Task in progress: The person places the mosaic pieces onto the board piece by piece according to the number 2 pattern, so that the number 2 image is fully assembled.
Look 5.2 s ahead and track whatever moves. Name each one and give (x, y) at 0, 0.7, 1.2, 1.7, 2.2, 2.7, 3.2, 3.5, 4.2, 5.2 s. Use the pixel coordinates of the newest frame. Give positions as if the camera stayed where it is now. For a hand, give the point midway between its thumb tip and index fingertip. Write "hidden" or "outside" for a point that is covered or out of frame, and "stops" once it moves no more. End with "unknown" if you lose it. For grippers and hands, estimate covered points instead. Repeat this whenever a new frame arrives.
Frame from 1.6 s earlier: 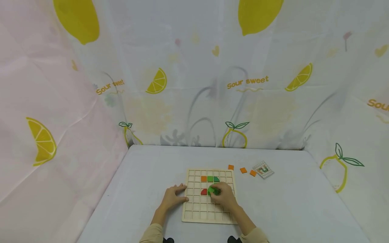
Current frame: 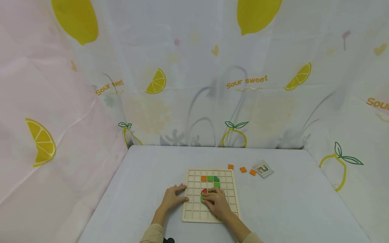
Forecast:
orange square tile: (253, 172) (253, 172) (253, 172) (253, 172) (253, 172) (253, 172) (253, 172) (253, 173) (251, 172) (237, 176)
right hand: (198, 201) (198, 197) (196, 198) (199, 199) (202, 195) (205, 192) (246, 175) (251, 175) (248, 173) (234, 179)

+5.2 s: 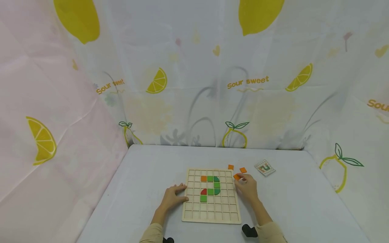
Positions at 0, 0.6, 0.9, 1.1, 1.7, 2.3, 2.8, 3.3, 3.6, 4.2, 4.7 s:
orange square tile: (237, 177) (202, 198) (200, 198) (202, 197) (203, 204) (203, 206) stops
right hand: (234, 179) (199, 199) (196, 200) (196, 199) (197, 208) (196, 209) (195, 209) (225, 178) (236, 172) (239, 170) (241, 175)

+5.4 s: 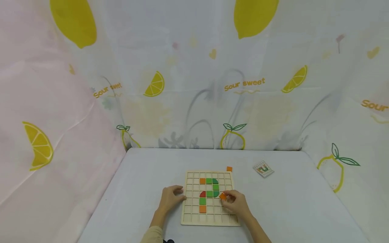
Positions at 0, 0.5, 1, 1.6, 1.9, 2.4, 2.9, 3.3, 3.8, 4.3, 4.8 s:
orange square tile: (223, 196) (216, 205) (213, 211) (209, 210) stops
right hand: (220, 198) (212, 207) (208, 213) (205, 213) (204, 213) (202, 210) (202, 210) (202, 210) (201, 211) (202, 210) (206, 211)

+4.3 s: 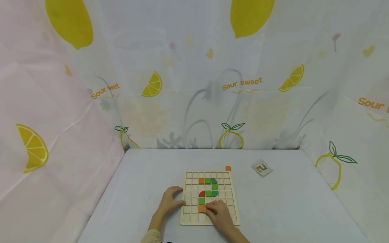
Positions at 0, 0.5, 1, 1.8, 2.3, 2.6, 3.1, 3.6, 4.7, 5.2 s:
orange square tile: (229, 168) (229, 168) (228, 168) (232, 170) (236, 175) (236, 177) (216, 202) (212, 209) stops
right hand: (201, 210) (205, 210) (224, 173) (229, 170) (233, 176) (232, 179) (213, 203) (206, 211) stops

